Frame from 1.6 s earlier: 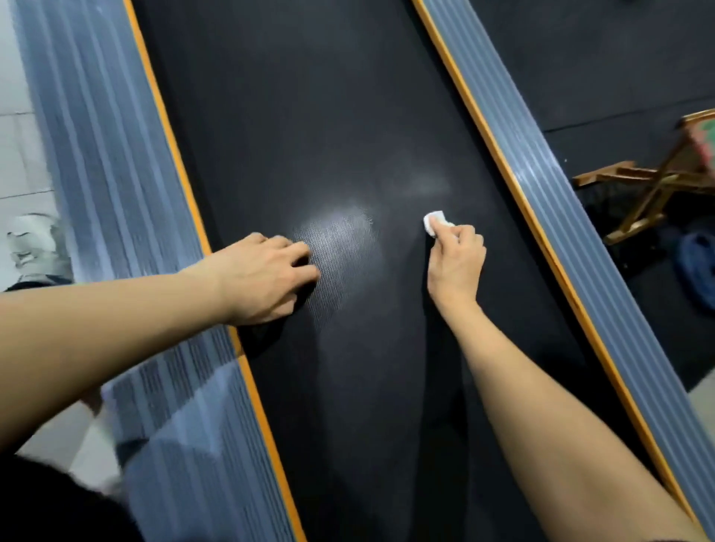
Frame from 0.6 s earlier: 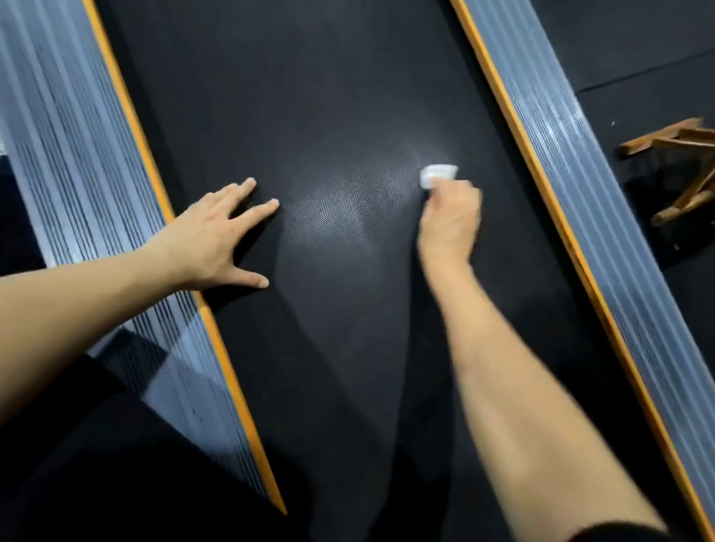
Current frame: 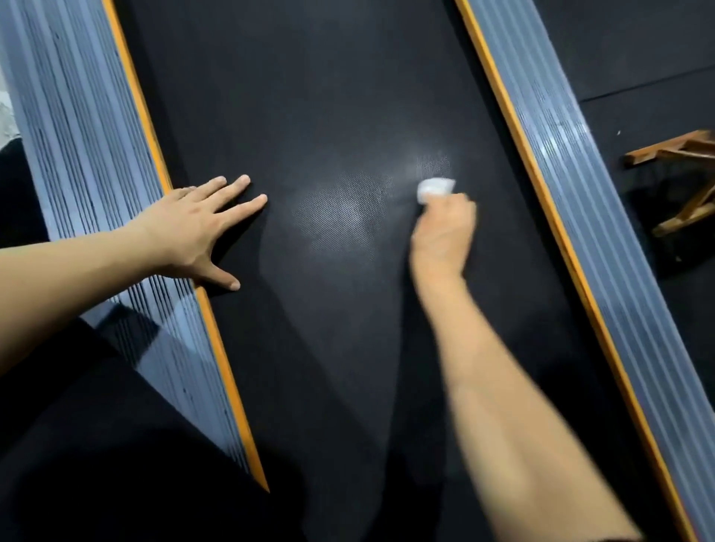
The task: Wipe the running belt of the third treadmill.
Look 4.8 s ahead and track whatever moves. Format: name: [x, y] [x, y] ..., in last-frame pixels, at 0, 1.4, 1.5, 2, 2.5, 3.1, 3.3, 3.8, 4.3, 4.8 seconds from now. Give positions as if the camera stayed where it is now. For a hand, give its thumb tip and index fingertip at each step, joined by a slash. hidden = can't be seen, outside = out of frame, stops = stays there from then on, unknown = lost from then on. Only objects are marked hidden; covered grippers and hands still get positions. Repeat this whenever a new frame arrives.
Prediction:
crumpled white wipe: [435, 189] [257, 223] [345, 183] [334, 179] [283, 188] [229, 229] [234, 192] [237, 171] [195, 121] [364, 125]
left hand: [251, 288]/[266, 187] [273, 328]/[293, 278] [273, 323]/[291, 277] [280, 326]/[289, 272] [286, 333]/[298, 271] [266, 331]/[292, 275] [265, 324]/[292, 275] [235, 279]/[234, 261] [236, 265]/[233, 248] [244, 273]/[247, 239]
right hand: [438, 218]/[433, 201] [284, 239]/[266, 234] [369, 203]/[356, 197] [357, 193]/[340, 190] [311, 210]/[290, 204] [267, 237]/[241, 235] [262, 188]/[241, 190] [269, 166]/[246, 173] [231, 121]/[194, 118] [382, 152]/[368, 129]

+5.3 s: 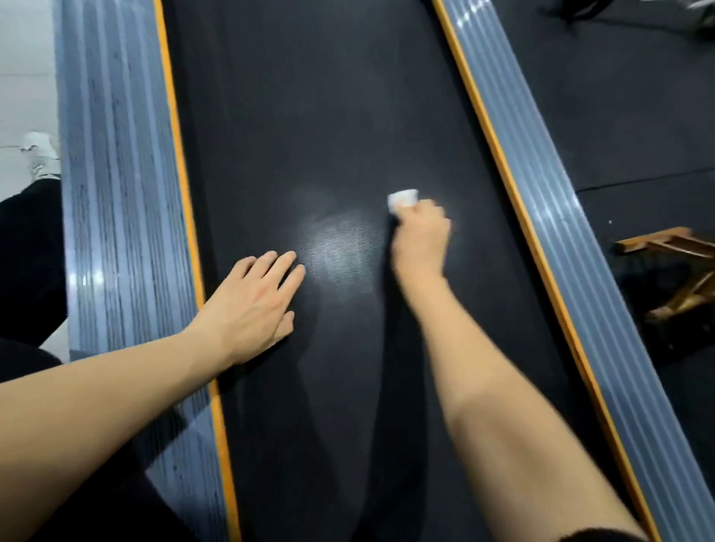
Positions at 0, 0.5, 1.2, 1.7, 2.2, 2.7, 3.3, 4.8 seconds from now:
crumpled white wipe: [402, 201] [462, 220] [485, 232] [484, 230] [327, 202] [358, 179] [213, 209] [462, 140]
left hand: [284, 319]/[284, 275] [310, 317]/[315, 258] [328, 278]/[342, 226] [305, 291]/[333, 226] [289, 293]/[310, 240] [276, 313]/[313, 267] [265, 323]/[303, 271] [288, 273]/[290, 205]
right hand: [414, 227]/[408, 209] [465, 244]/[463, 228] [486, 259]/[487, 235] [488, 256]/[485, 233] [349, 234]/[331, 223] [377, 206]/[362, 205] [254, 230]/[227, 228] [475, 160]/[467, 146]

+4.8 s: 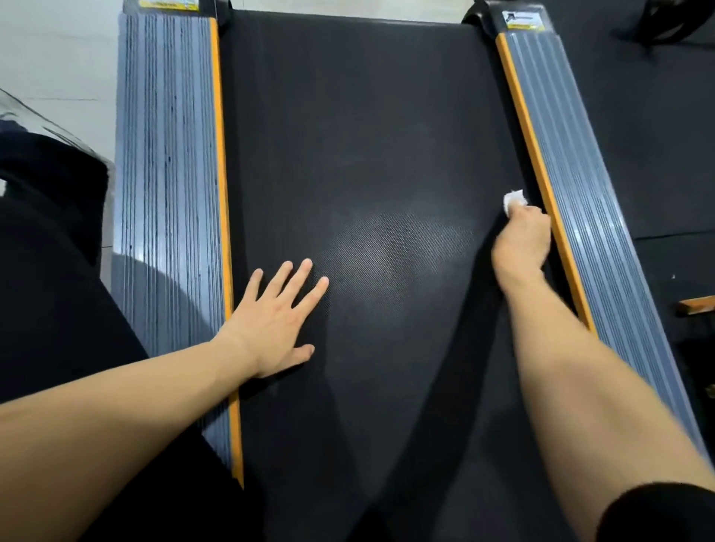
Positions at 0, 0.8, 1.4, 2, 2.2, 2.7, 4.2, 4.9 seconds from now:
crumpled white wipe: [514, 202] [310, 203] [246, 201] [240, 223] [360, 170] [291, 181] [503, 148] [495, 140]
left hand: [317, 342]/[325, 272] [314, 342]/[300, 273] [304, 329]/[297, 263] [296, 324]/[296, 263] [294, 319]/[298, 263] [271, 272]/[285, 223] [304, 278]/[309, 192] [299, 273]/[309, 190]
right hand: [527, 227]/[519, 209] [326, 216]/[321, 222] [277, 217]/[265, 219] [272, 238]/[246, 235] [381, 189]/[361, 181] [312, 194]/[300, 192] [512, 164]/[508, 161] [507, 158]/[494, 149]

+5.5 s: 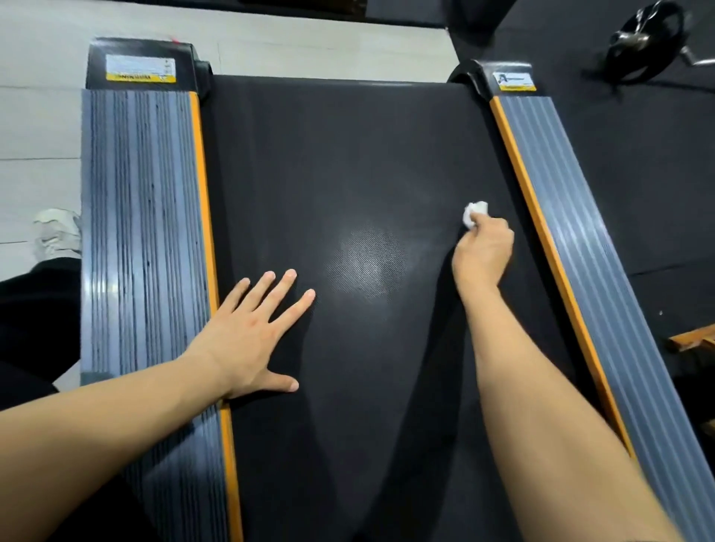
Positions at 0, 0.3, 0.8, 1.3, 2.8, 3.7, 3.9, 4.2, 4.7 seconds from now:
crumpled white wipe: [475, 215] [265, 223] [241, 273] [262, 269] [413, 217] [394, 62] [433, 143] [227, 123] [244, 203]
left hand: [309, 380]/[313, 284] [292, 374]/[308, 294] [266, 376]/[295, 312] [266, 372]/[296, 312] [265, 251]/[295, 190] [257, 220]/[281, 161] [258, 221]/[281, 163] [250, 217]/[279, 202] [212, 175]/[222, 169]
right hand: [482, 236]/[469, 225] [290, 240]/[267, 235] [270, 292]/[241, 284] [284, 279]/[259, 272] [416, 241]/[418, 226] [402, 79]/[397, 69] [441, 160]/[432, 156] [254, 145]/[238, 143] [259, 231]/[246, 214]

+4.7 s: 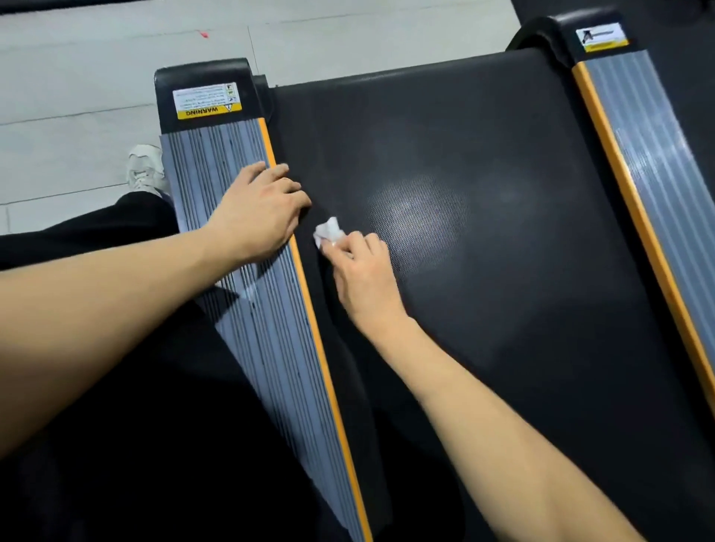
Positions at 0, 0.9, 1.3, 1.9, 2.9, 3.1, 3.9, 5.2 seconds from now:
crumpled white wipe: [328, 232] [375, 244] [530, 207] [468, 215] [442, 184] [542, 155] [557, 128] [492, 133]
left hand: [295, 209]/[300, 197] [320, 238]/[349, 211] [358, 262]/[366, 232] [421, 283]/[416, 217] [417, 264]/[407, 209] [425, 240]/[423, 168] [430, 231]/[435, 154] [426, 228]/[433, 152]
right hand: [346, 259]/[330, 243] [397, 266]/[388, 260] [540, 231]/[527, 220] [484, 243]/[475, 225] [468, 206]/[453, 190] [557, 185]/[544, 173] [539, 145]/[529, 143] [499, 166]/[493, 156]

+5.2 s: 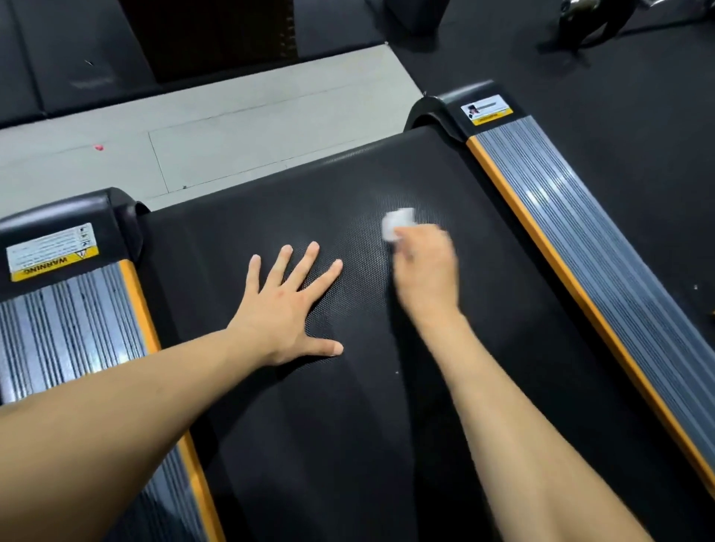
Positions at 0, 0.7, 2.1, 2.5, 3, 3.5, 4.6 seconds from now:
crumpled white wipe: [398, 224] outside [404, 418] [355, 244] [363, 112] [381, 149] [370, 210]
left hand: [345, 345]/[337, 257] [345, 351]/[337, 260] [311, 376]/[310, 309] [308, 331]/[299, 266] [317, 304]/[303, 233] stops
right hand: [414, 256]/[405, 247] outside [434, 442]/[417, 424] [379, 259]/[363, 253] [383, 122]/[372, 119] [403, 173]/[392, 168] [392, 238]/[379, 232]

